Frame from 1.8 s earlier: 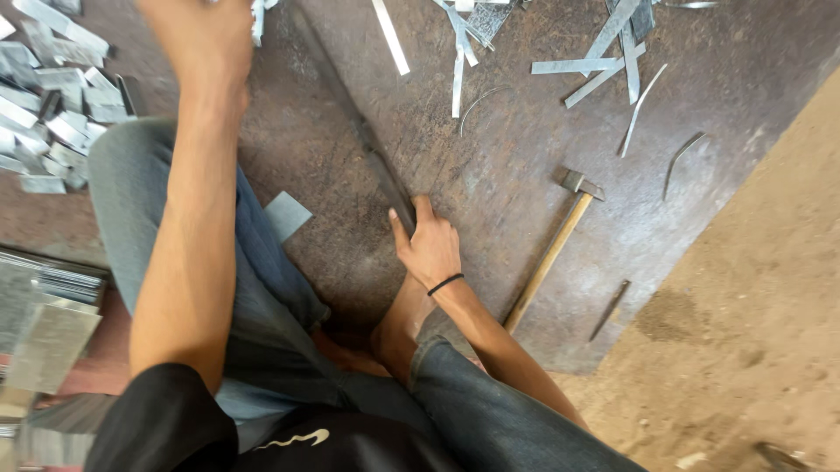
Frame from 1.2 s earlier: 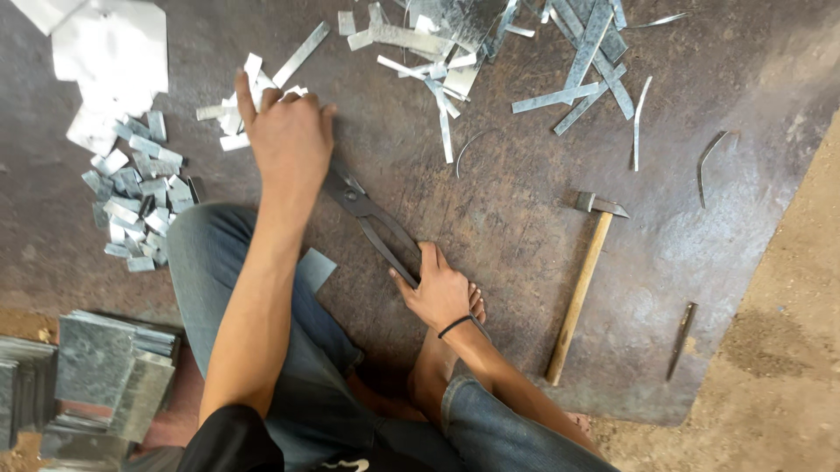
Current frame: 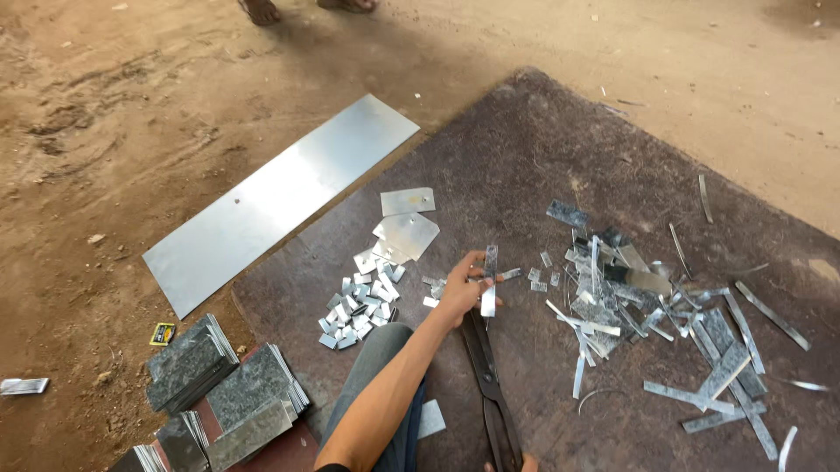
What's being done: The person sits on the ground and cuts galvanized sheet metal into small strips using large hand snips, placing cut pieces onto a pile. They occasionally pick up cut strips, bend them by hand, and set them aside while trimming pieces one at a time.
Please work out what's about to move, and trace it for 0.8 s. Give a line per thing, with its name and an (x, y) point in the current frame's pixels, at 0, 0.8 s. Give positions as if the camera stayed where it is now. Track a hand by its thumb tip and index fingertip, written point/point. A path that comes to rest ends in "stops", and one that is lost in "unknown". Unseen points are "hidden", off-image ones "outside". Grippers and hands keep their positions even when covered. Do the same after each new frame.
large dark metal hand snips: (488, 387) (545, 403)
short galvanized metal strip: (488, 291) (537, 335)
left hand: (489, 280)/(487, 255) (527, 330)/(529, 330)
right hand: (486, 440)/(525, 426) outside

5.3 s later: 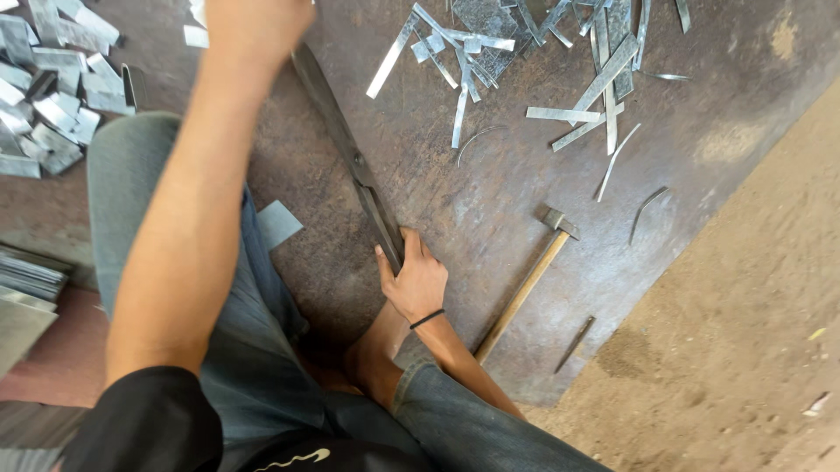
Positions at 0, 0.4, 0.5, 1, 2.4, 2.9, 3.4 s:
large dark metal hand snips: (360, 168) (337, 168) (334, 168) (329, 155) (339, 161) (339, 166) (377, 160)
wide shiny rectangular metal piece: hidden (494, 22) (494, 22) outside outside stops
right hand: (381, 247)/(400, 234) (368, 259)/(397, 231) (366, 259)/(395, 230) (366, 261)/(394, 229) (366, 249)/(397, 225) (367, 254)/(398, 230) (390, 243)/(393, 229)

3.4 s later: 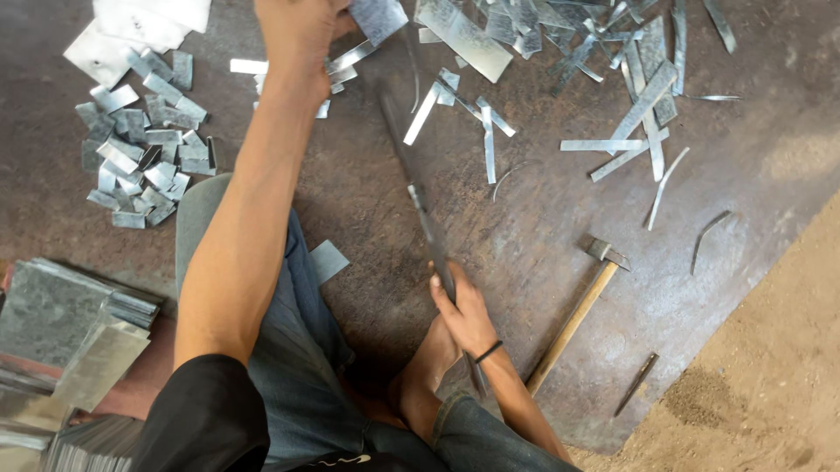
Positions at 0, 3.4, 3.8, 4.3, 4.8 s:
large dark metal hand snips: (419, 201) (445, 193) (442, 187) (414, 147) (423, 162)
small galvanized sheet offcut: (378, 17) (444, 112) (445, 104) (453, 94) (431, 59)
left hand: outside (426, 86)/(425, 85) (426, 93)/(429, 95) (432, 68)/(422, 9) (459, 90)/(461, 46)
right hand: (432, 279)/(435, 265) (443, 261)/(449, 280) (443, 258)/(452, 275) (460, 212)/(475, 213) unknown

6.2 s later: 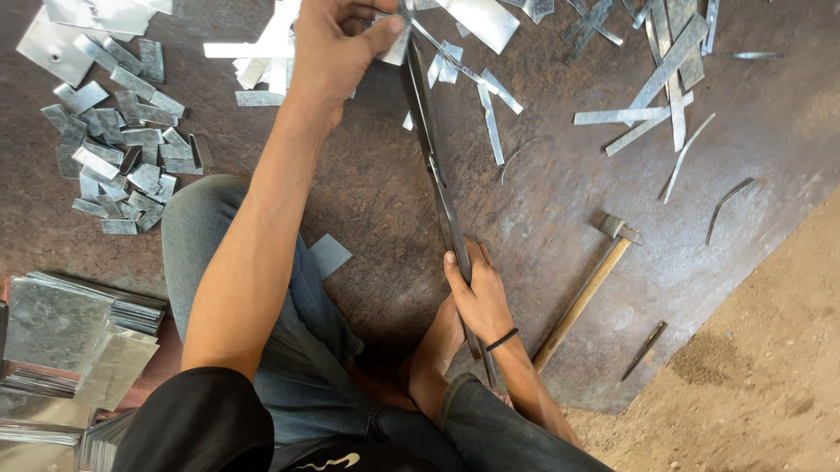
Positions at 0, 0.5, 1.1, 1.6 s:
large dark metal hand snips: (434, 170) (402, 163) stops
wooden-handled hammer: (587, 288) (609, 275) (575, 277) (539, 254)
small galvanized sheet offcut: (396, 34) (521, 143) (512, 199) (509, 198)
left hand: (393, 20)/(382, 17) (508, 150)/(504, 125) (487, 221)/(522, 180) (485, 221)/(522, 175)
right hand: (449, 254)/(454, 240) (534, 286)/(572, 281) (553, 311)/(557, 309) (544, 301)/(553, 298)

